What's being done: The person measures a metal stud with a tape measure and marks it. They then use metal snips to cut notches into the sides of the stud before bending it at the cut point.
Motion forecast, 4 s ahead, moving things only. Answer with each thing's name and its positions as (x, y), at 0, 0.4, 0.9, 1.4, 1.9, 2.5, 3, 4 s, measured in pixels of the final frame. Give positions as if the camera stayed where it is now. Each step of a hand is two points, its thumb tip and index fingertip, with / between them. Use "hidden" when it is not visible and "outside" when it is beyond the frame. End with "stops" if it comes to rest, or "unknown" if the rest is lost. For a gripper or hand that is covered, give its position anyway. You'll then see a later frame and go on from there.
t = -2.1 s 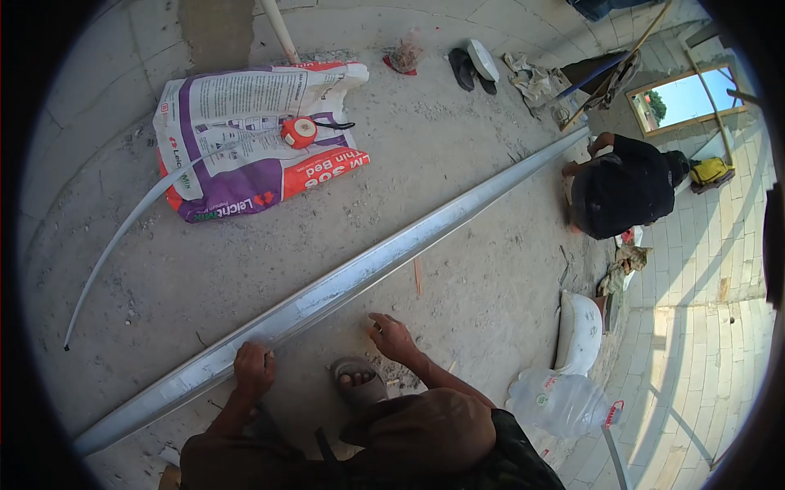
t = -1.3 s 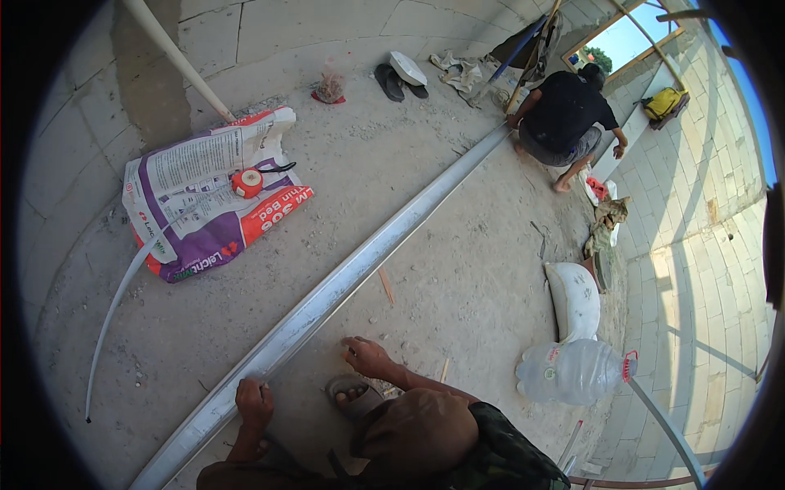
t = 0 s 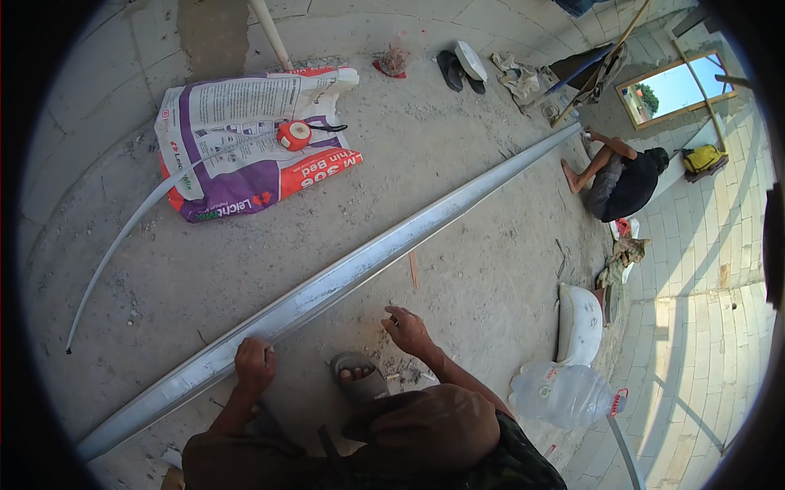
long silver metal stud: (347, 274) (349, 273) (349, 275) (346, 273) (348, 271) (320, 283) (256, 336) (295, 309)
yellow-handled metal snips: hidden hidden hidden (574, 152) (574, 152) (564, 195) (528, 229) (398, 292)
right hand: (385, 322)/(388, 309) (399, 312)/(402, 299) (469, 275)/(469, 270) (501, 272)/(501, 269) (541, 254)/(537, 255) (559, 198)/(553, 204) (546, 235)/(537, 232) (446, 260)/(444, 264)

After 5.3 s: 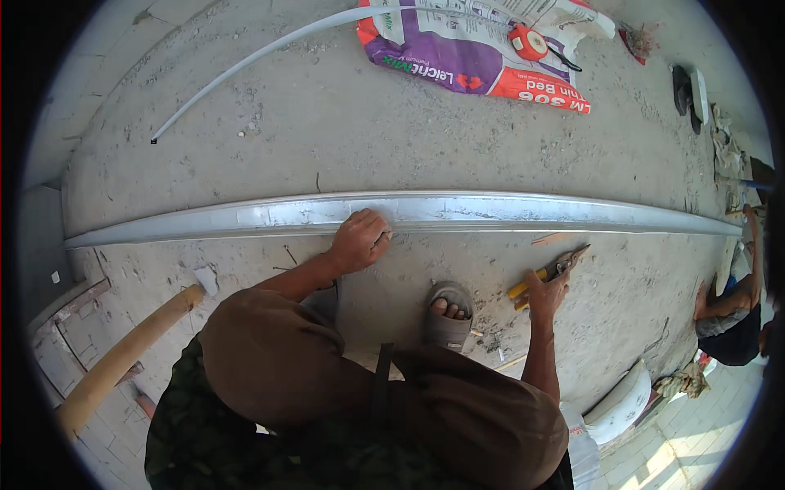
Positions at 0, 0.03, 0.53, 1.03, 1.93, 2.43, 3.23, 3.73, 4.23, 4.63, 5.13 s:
long silver metal stud: (386, 211) (385, 211) (428, 211) (425, 211) (433, 211) (434, 211) (417, 211) (416, 213) (407, 213) (411, 214) (383, 213)
yellow-handled metal snips: (549, 272) (549, 273) (542, 287) (538, 282) (540, 284) (540, 282) (510, 286) (509, 287) (502, 287) (501, 270) (510, 277)
right hand: (529, 274)/(568, 268) (528, 279)/(567, 270) (533, 286)/(548, 291) (524, 285)/(537, 289) (520, 293)/(540, 299) (527, 293)/(532, 309) (514, 301)/(502, 308) (514, 301)/(498, 310) (517, 311)/(511, 320) (510, 302)/(507, 309) (538, 319)/(538, 323)

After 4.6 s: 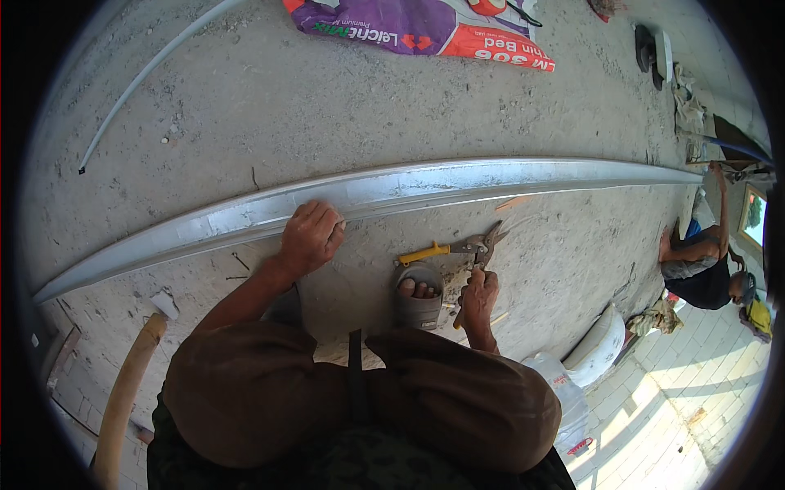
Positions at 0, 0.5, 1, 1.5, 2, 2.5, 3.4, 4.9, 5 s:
long silver metal stud: (361, 194) (331, 197) (365, 191) (335, 196) (318, 198) (312, 202) (313, 205) (324, 221) (323, 228)
yellow-handled metal snips: (472, 255) (497, 268) (468, 272) (457, 269) (469, 281) (417, 283) (398, 273) (399, 291) (394, 293)
left hand: (338, 225)/(334, 222) (340, 226)/(338, 224) (338, 225)/(333, 222) (338, 226)/(337, 222) (343, 226)/(338, 223) (348, 231)/(341, 223) (357, 234)/(348, 224) (347, 246)/(345, 241) (345, 247)/(345, 241)
right hand: (477, 268)/(474, 275) (509, 286)/(509, 289) (465, 300)/(468, 297) (443, 303)/(445, 295) (459, 310)/(458, 303) (431, 320)/(421, 316) (398, 296)/(404, 300) (385, 325)/(396, 320) (383, 326)/(396, 318)

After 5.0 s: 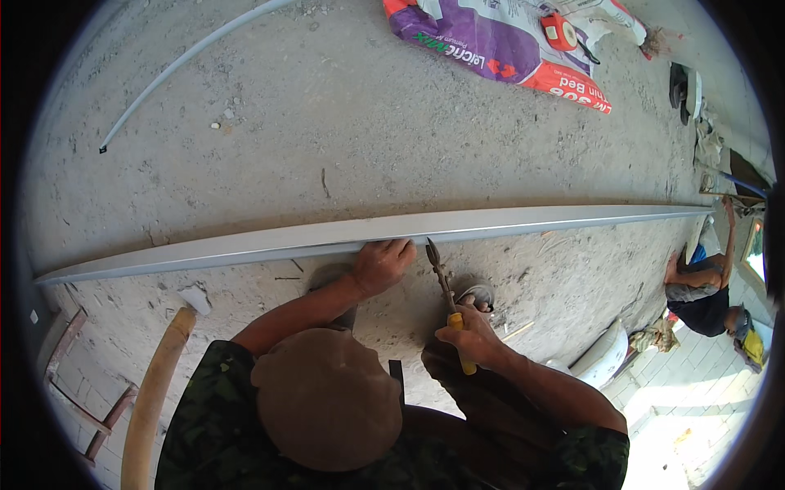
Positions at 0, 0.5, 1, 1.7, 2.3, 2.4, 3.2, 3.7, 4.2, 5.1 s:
long silver metal stud: (380, 233) (382, 232) (379, 215) (380, 216) (377, 219) stops
yellow-handled metal snips: (450, 303) (427, 299) (419, 292) (406, 289) (397, 290) (401, 292) (411, 290) (412, 290) (409, 293) (424, 295)
left hand: (406, 255)/(407, 250) (390, 267)/(402, 253) (385, 254)/(385, 207) (376, 246)/(378, 216) (375, 244)/(375, 217) (375, 244)/(376, 217) (437, 280)/(429, 284) (426, 276)/(425, 286) (429, 297)/(424, 299) (427, 318)/(418, 288)
right hand: (440, 334)/(448, 326) (420, 325)/(427, 317) (409, 317)/(414, 307) (396, 313)/(405, 295) (387, 310)/(401, 292) (391, 311)/(407, 293) (395, 311)/(418, 287) (392, 338)/(423, 310) (390, 335)/(416, 309) (404, 332)/(427, 311)

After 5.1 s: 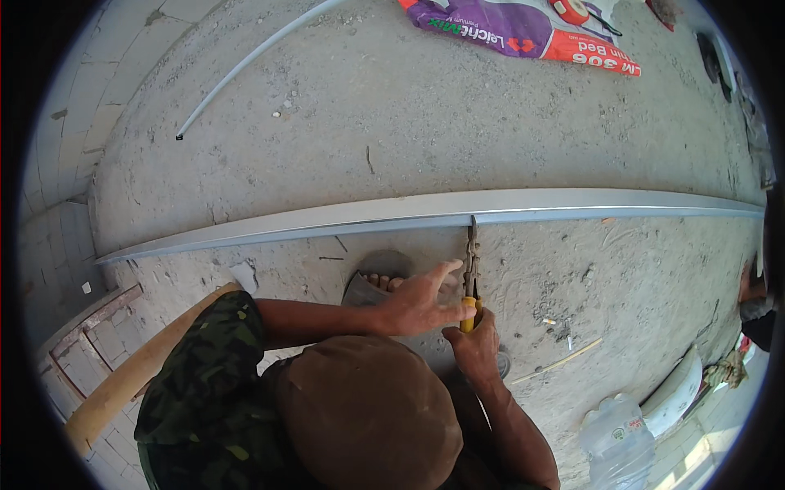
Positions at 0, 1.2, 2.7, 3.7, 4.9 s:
yellow-handled metal snips: (471, 285) (487, 279) (489, 277) (487, 274) (486, 280)
left hand: (467, 303)/(461, 271) (432, 197)/(434, 186) (431, 202)/(432, 190) (472, 298)/(465, 276) (504, 318)/(498, 317)
right hand: (448, 330)/(478, 312) (472, 324)/(488, 322) (472, 328)/(491, 316) (477, 316)/(494, 302) (471, 318)/(481, 315)

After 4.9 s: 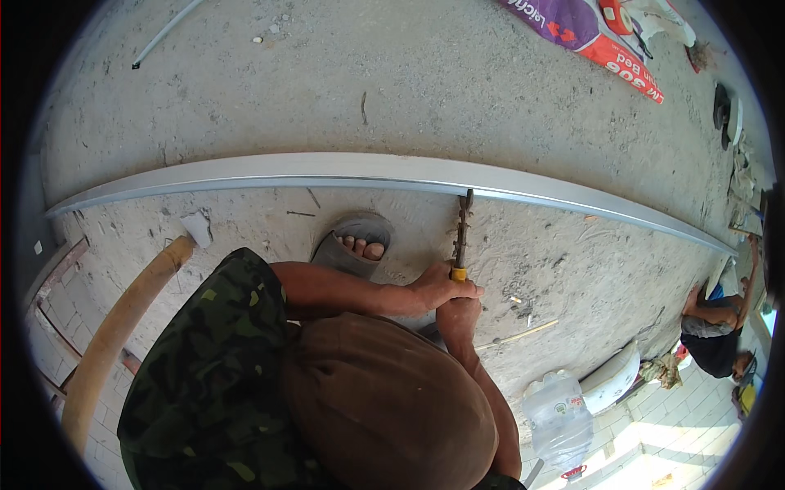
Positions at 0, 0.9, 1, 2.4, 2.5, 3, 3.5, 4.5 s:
long silver metal stud: (405, 173) (407, 163) (410, 163) (425, 149) (425, 147) (413, 147) (407, 150) (406, 160)
yellow-handled metal snips: (461, 251) (454, 250) (455, 252) (494, 251) (504, 254) (497, 233) (499, 220) (499, 232)
left hand: (479, 293)/(470, 290) (406, 166)/(410, 141) (409, 166)/(412, 141) (430, 175)/(442, 121) (429, 175)/(441, 121) (432, 175)/(444, 125) (435, 180)/(449, 130) (439, 183)/(456, 140)
right hand: (441, 287)/(450, 283) (436, 302)/(444, 282) (438, 303)/(445, 284) (475, 309)/(482, 285) (482, 308)/(490, 282) (482, 286)/(487, 267) (486, 273)/(495, 248) (481, 286)/(496, 263)

